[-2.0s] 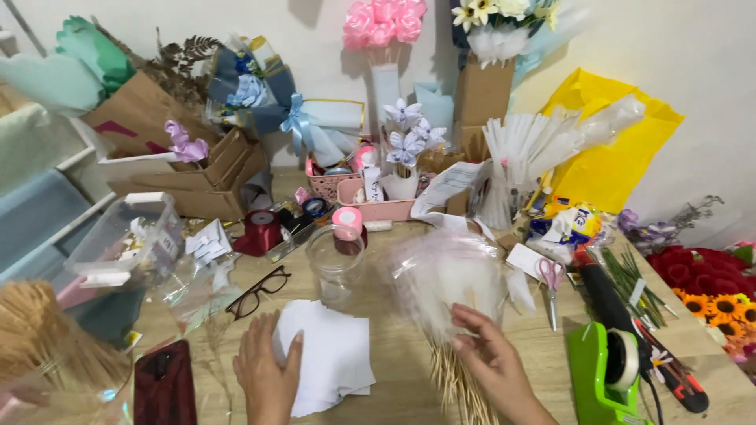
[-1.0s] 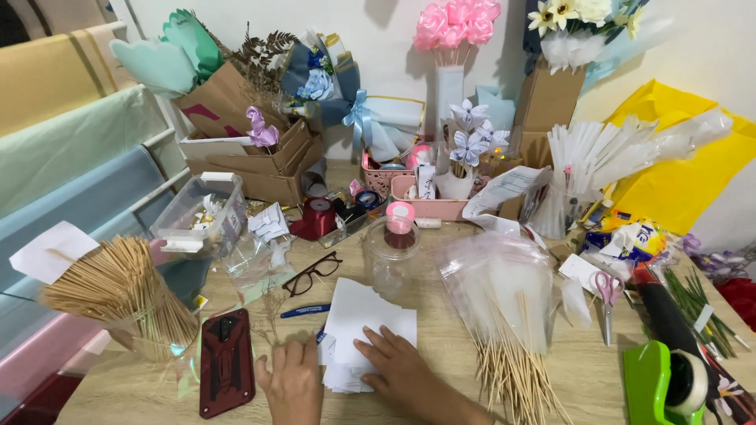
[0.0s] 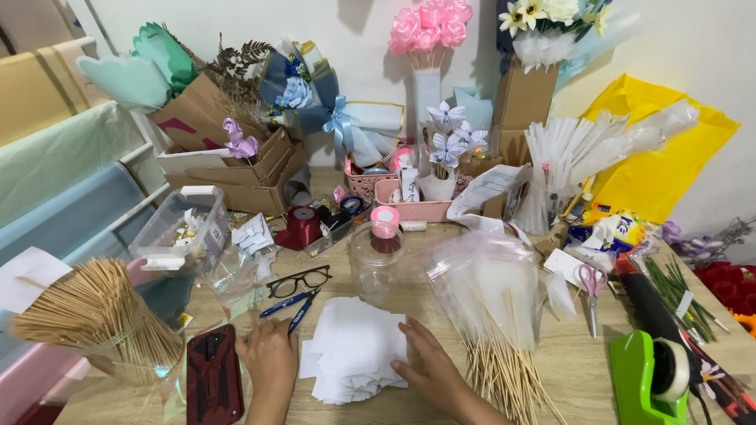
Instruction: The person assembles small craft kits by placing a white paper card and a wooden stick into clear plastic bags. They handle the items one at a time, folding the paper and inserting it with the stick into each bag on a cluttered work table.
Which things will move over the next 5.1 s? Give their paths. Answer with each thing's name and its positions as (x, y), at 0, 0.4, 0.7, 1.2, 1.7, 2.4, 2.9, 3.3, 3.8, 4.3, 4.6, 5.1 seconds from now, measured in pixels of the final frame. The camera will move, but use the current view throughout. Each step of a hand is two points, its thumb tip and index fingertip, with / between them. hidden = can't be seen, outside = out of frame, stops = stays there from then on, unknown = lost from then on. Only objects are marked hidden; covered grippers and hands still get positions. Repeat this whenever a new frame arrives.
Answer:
stack of white paper cards: (354, 349) (362, 350) (361, 357) (359, 363) (363, 363) (357, 377) (360, 372) (360, 367) (362, 360) (366, 362) (369, 341) (375, 347)
left hand: (296, 336)/(290, 324) (346, 331)/(320, 305) (347, 343)/(318, 316) (347, 348)/(314, 323) (374, 364)/(334, 323) (363, 367)/(352, 339) (369, 364)/(343, 327) (368, 364)/(337, 328) (369, 368)/(313, 321) (385, 375)/(355, 325) (392, 371)/(345, 315) (395, 368)/(360, 310)
right hand: (393, 364)/(400, 325) (390, 367)/(408, 322) (392, 370)/(402, 327) (390, 367)/(411, 324) (365, 398)/(393, 348) (387, 364)/(383, 339) (389, 365)/(381, 340) (389, 364)/(390, 341) (389, 365)/(387, 350) (382, 376)/(385, 337) (381, 369)/(404, 320) (384, 365)/(393, 332)

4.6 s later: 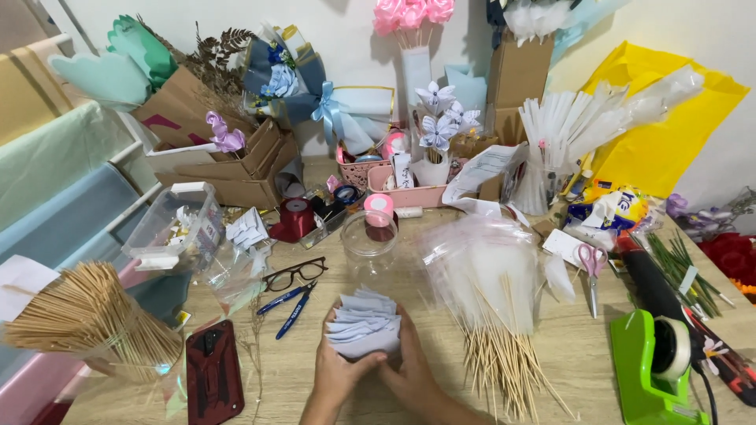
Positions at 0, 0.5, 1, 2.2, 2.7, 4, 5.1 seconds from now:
stack of white paper cards: (364, 327) (372, 332) (370, 349) (375, 336) (384, 344) (369, 350) (383, 342)
left hand: (386, 355)/(339, 302) (388, 353)/(353, 297) (388, 363)/(348, 317) (382, 345)/(361, 324) (393, 354)/(377, 340) (397, 365)/(370, 318) (401, 367)/(362, 310)
right hand: (374, 354)/(397, 305) (378, 350)/(387, 317) (373, 367)/(394, 309) (381, 351)/(384, 328) (418, 359)/(439, 305) (362, 394)/(367, 326) (406, 318)/(392, 306)

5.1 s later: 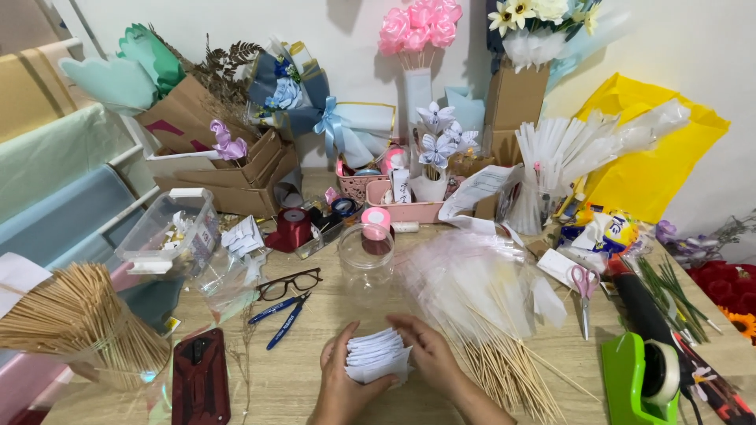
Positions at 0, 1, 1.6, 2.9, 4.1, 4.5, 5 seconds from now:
stack of white paper cards: (377, 357) (375, 362) (355, 352) (366, 356) (368, 371) (379, 347) (366, 327)
left hand: (394, 383)/(356, 324) (359, 358)/(361, 338) (336, 350)/(357, 331) (351, 354)/(380, 339) (360, 358)/(380, 352) (383, 349)/(367, 320) (387, 346)/(345, 312)
right hand: (401, 333)/(387, 320) (405, 366)/(399, 338) (395, 392)/(395, 360) (383, 402)/(382, 378) (400, 405)/(396, 395) (382, 364)/(386, 325) (373, 354)/(375, 316)

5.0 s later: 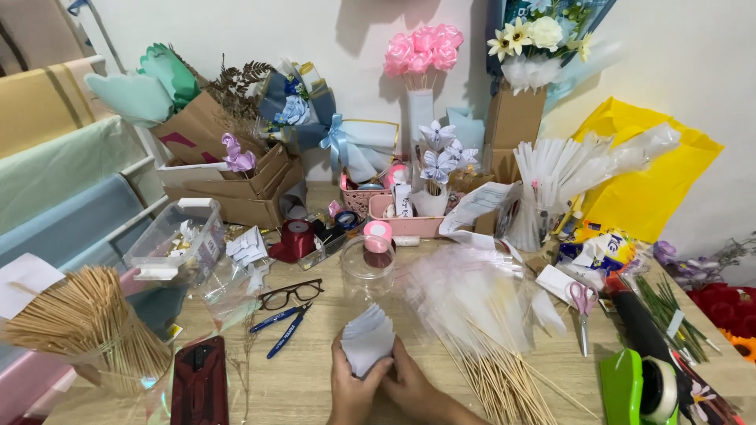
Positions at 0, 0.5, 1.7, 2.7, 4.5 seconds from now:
stack of white paper cards: (367, 340) (370, 346) (353, 351) (362, 369) hidden
left hand: (388, 359)/(347, 325) (383, 361)/(352, 324) (366, 356)/(343, 345) (348, 355)/(324, 332) unknown
right hand: (374, 367)/(377, 329) (368, 364)/(366, 333) (359, 380)/(354, 334) (432, 404)/(422, 395) unknown

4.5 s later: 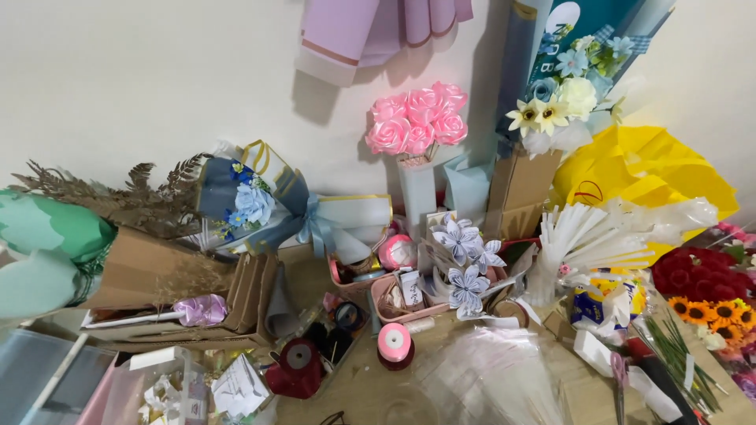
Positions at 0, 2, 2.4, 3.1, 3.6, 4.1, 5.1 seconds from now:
pile of clear plastic bags with wooden sticks: (490, 384) (490, 384) (490, 384) (475, 409) (489, 422) outside outside

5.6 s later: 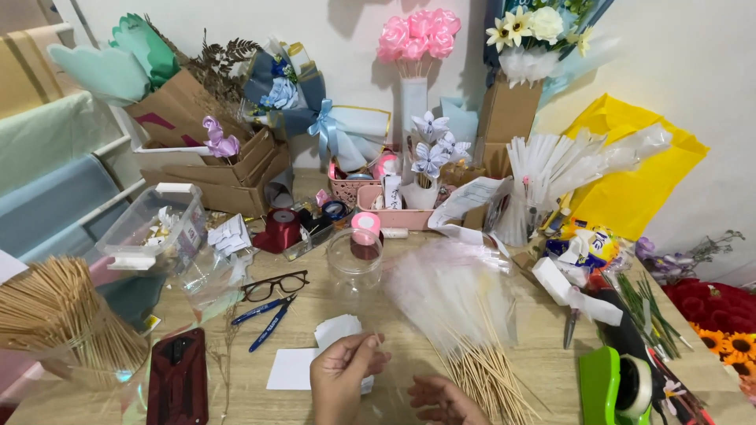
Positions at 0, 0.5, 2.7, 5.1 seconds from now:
single clear plastic bag with stick: (385, 380) (402, 351) (390, 387) hidden
single white paper card: (292, 369) (292, 369) (292, 369) (432, 344)
left hand: (372, 340)/(378, 337) (340, 348)/(351, 349) (383, 372)/(381, 360) unknown
right hand: (425, 417)/(416, 380) (431, 391)/(429, 364) unknown

